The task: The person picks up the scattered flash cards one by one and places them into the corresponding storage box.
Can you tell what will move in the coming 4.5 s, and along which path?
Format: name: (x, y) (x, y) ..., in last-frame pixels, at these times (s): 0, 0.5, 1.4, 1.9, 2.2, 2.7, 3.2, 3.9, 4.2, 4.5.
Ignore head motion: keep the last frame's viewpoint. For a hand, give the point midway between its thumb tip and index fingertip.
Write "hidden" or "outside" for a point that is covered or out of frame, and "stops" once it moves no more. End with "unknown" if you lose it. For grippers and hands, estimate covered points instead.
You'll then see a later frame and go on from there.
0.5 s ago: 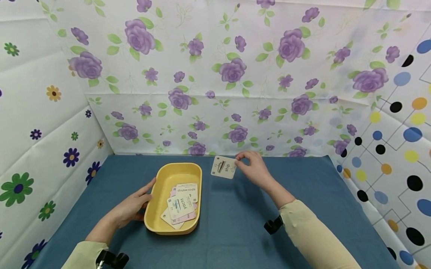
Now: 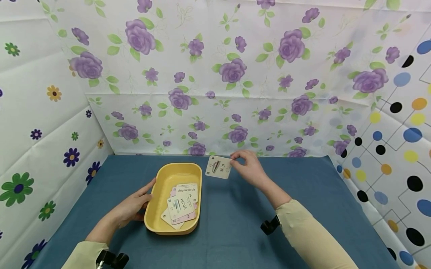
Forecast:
white ship flash card: (219, 167) (215, 168) (203, 170) (193, 172) (189, 172) (184, 175) (182, 177) (180, 182) (179, 184) (179, 187)
right hand: (228, 161) (225, 162) (212, 163) (203, 164) (198, 164) (193, 166) (191, 167) (188, 172) (187, 173) (186, 176)

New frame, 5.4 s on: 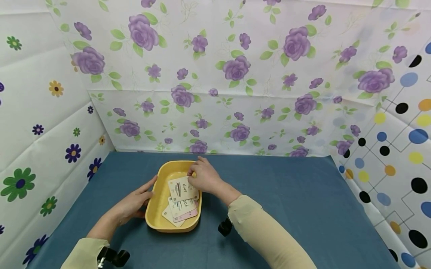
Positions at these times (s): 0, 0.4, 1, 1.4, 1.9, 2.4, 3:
right hand: (188, 177) (188, 175) (189, 173) (189, 172) (193, 170) (202, 167) unknown

